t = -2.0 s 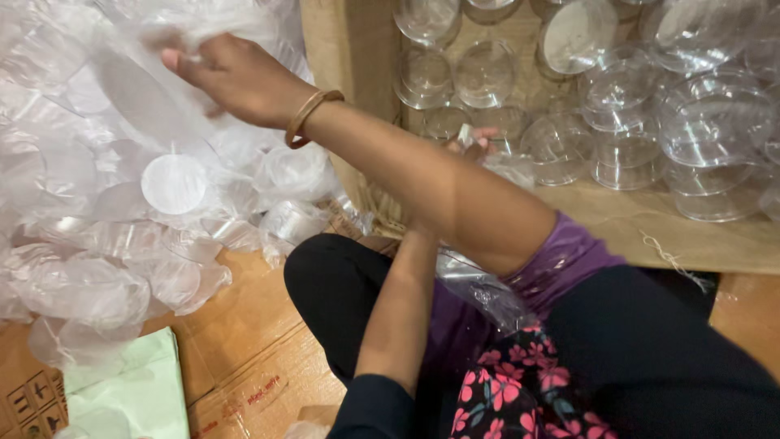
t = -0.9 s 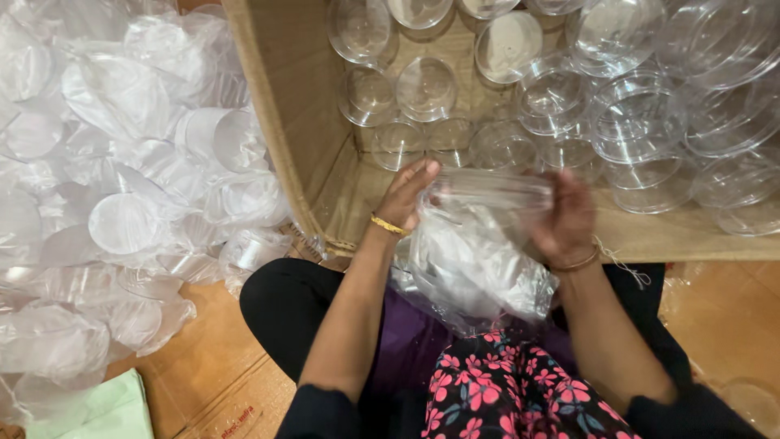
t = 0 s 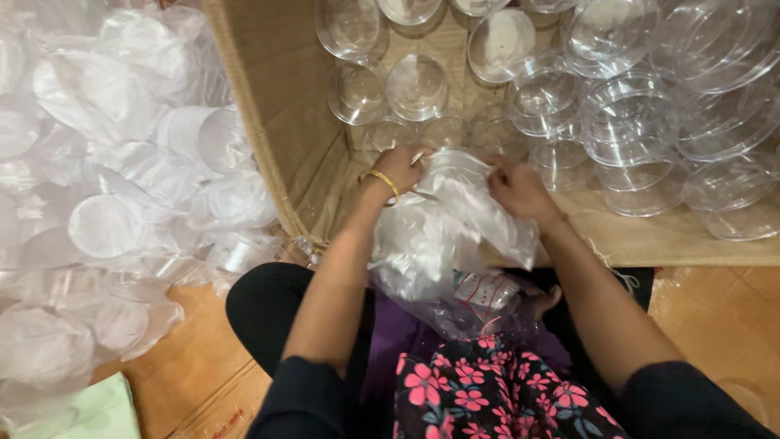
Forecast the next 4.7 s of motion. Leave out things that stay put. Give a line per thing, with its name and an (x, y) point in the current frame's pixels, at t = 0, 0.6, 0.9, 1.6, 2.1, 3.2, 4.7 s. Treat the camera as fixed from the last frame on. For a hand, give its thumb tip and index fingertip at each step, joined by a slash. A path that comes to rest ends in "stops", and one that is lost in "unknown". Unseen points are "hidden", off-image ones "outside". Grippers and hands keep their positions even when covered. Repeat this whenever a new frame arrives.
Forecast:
bunch of thin plastic bags: (420, 244) (441, 249) (434, 276) (473, 213) (460, 230) (439, 244) (443, 230)
clear round container: (457, 171) (468, 179) (439, 219) hidden hidden hidden hidden
thin clear plastic bag: (485, 205) (480, 179) (434, 226) hidden hidden hidden hidden
clear round container: hidden hidden hidden hidden (440, 135) (440, 135) (457, 174)
thin clear plastic bag: hidden hidden hidden hidden (459, 175) (459, 191) (460, 199)
left hand: (424, 160)/(432, 154) (434, 147)/(434, 141) (445, 147)/(454, 139) (439, 128)/(458, 121) (436, 149)/(445, 150) (407, 143)/(415, 158) (426, 174)/(432, 157)
right hand: (491, 176)/(483, 157) (483, 149)/(471, 148) (436, 168)/(421, 163) (426, 41)/(410, 35) (480, 153)/(478, 151) (478, 167)/(471, 174) (495, 166)/(481, 144)

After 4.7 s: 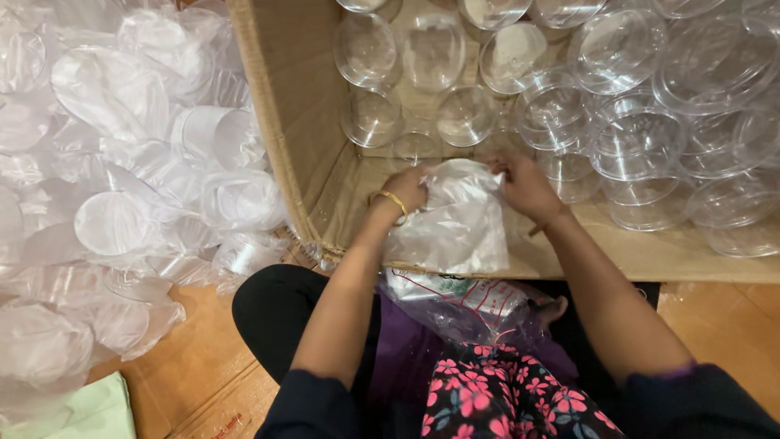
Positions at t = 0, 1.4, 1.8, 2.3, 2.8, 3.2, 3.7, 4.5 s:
bunch of thin plastic bags: (445, 238) (497, 192) (476, 213) (469, 229) (461, 226) (454, 224) (476, 237) hidden
clear round container: (461, 183) hidden (40, 175) stops
thin clear plastic bag: (463, 207) hidden (40, 179) stops
clear round container: hidden hidden (422, 134) (422, 134) (422, 134) (422, 165) (456, 181) (462, 189)
thin clear plastic bag: hidden hidden hidden (466, 198) (469, 192) (432, 184) (463, 197) (459, 206)
left hand: (429, 182)/(435, 165) (439, 129)/(460, 123) (443, 158)/(448, 141) (427, 154)/(430, 169) (417, 164)/(406, 174) (397, 169)/(393, 177) (429, 161)/(435, 155) (444, 142)/(450, 138)
right hand: (498, 176)/(485, 154) (448, 67)/(434, 71) (458, 168)/(459, 166) (488, 173)/(483, 177) (524, 153)/(509, 154) (446, 138)/(426, 119) (489, 171)/(489, 162) (493, 142)/(449, 151)

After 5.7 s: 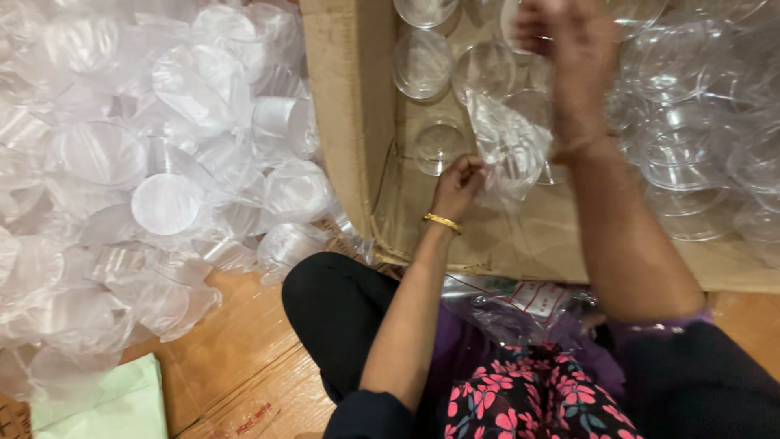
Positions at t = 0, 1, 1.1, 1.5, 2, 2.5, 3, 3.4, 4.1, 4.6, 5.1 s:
clear round container: (439, 146) (439, 146) (439, 146) (439, 146) (439, 146) (465, 192) (486, 195) (487, 186) (478, 194) (480, 199) (497, 190)
thin clear plastic bag: (508, 146) (477, 193) (475, 192) (496, 187) (474, 155) (496, 146) (494, 162) (511, 184) (522, 200) (515, 168) (514, 201)
left hand: (488, 169)/(489, 163) (457, 153)/(468, 151) (458, 153)/(470, 159) (443, 158)/(449, 168) (410, 109)/(406, 113) (441, 156)/(439, 153) (451, 187)/(455, 194) (441, 154)/(448, 149) (443, 173)/(447, 162) (449, 181)/(451, 185) (451, 168)/(451, 167)
right hand: (553, 4)/(533, 11) (485, 172)/(478, 168) (489, 162)/(486, 164) (551, 151)/(535, 157) (497, 131)/(486, 126) (489, 178)/(494, 162) (498, 186)/(495, 185) (544, 155)/(532, 142) (508, 172)/(504, 163) (494, 179)/(495, 181) (516, 155)/(515, 149)

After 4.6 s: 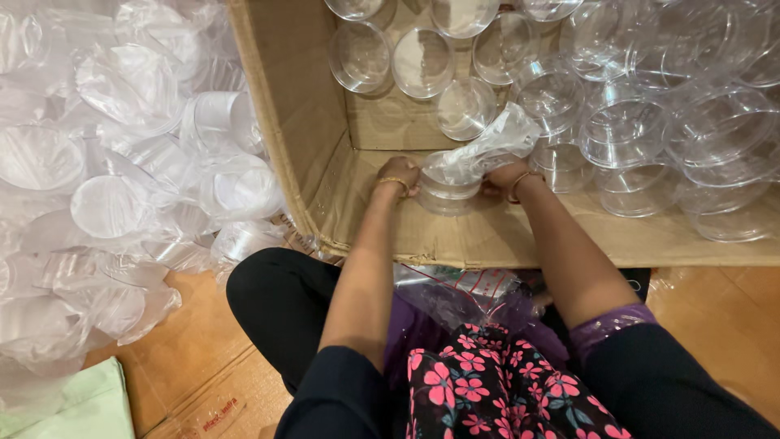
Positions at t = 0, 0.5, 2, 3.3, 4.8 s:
printed packet of plastic bags: (461, 295) (461, 295) (461, 295) (493, 218) (548, 241)
clear round container: (448, 184) (462, 175) hidden hidden hidden
thin clear plastic bag: (485, 151) (484, 184) hidden hidden hidden
left hand: (421, 168)/(424, 171) (421, 155)/(421, 153) unknown
right hand: (464, 164)/(465, 165) (483, 139)/(481, 133) (565, 191)/(548, 189) (535, 238)/(539, 200) (611, 287)/(602, 278)

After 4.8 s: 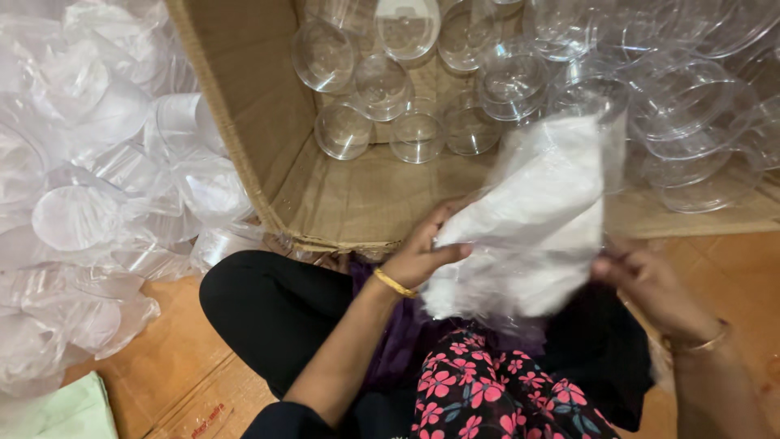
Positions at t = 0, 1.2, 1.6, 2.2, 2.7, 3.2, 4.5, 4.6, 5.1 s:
printed packet of plastic bags: (526, 226) (490, 240) (490, 240) (492, 262) (505, 292) (481, 323) stops
stack of white plastic bags: hidden hidden hidden (565, 205) (563, 129) hidden (422, 198) (423, 199) (433, 227)
left hand: (471, 253)/(476, 201) (450, 256)/(458, 211) (448, 257)/(461, 210) (531, 266)/(540, 221) (506, 304)/(496, 288) (485, 310)/(513, 280) (411, 159)/(422, 138) (415, 173)/(421, 149) (416, 150)/(417, 152)
right hand: (594, 266)/(585, 258) (537, 223)/(532, 202) (549, 223)/(547, 199) (594, 173)/(601, 154) (612, 20)/(631, 14) outside (454, 136)/(442, 134) (450, 138)/(439, 138) (437, 154)/(427, 156)

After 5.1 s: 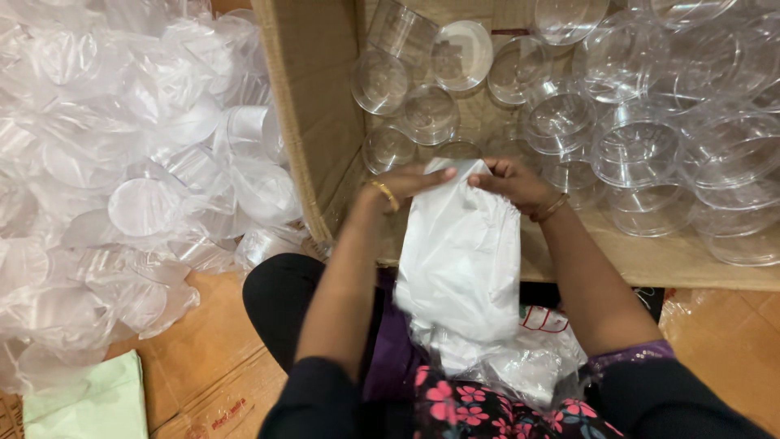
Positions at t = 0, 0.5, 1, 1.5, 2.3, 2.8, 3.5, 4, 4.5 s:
stack of white plastic bags: (461, 250) (463, 259) (458, 244) (452, 242) (456, 261) (442, 265) (449, 271) (466, 232) (487, 235)
clear round container: (457, 155) (457, 155) (457, 155) (457, 155) (457, 155) (457, 155) (470, 191) (494, 187) (494, 166)
thin clear plastic bag: hidden hidden hidden hidden (475, 205) (509, 207) (497, 213) (511, 163) (528, 163)
left hand: (452, 174)/(452, 175) (470, 201)/(473, 183) (449, 178)/(447, 171) (444, 163)/(442, 155) (447, 160)/(454, 176) (453, 165)/(441, 183) (441, 184)/(444, 169) (453, 185)/(447, 190) (453, 157)/(453, 158)
right hand: (472, 180)/(462, 181) (481, 195)/(473, 192) (477, 180)/(471, 185) (480, 170)/(473, 171) (491, 157)/(484, 165) (550, 141)/(535, 145) (507, 174)/(500, 172) (497, 171)/(493, 165) (513, 154)/(507, 145)

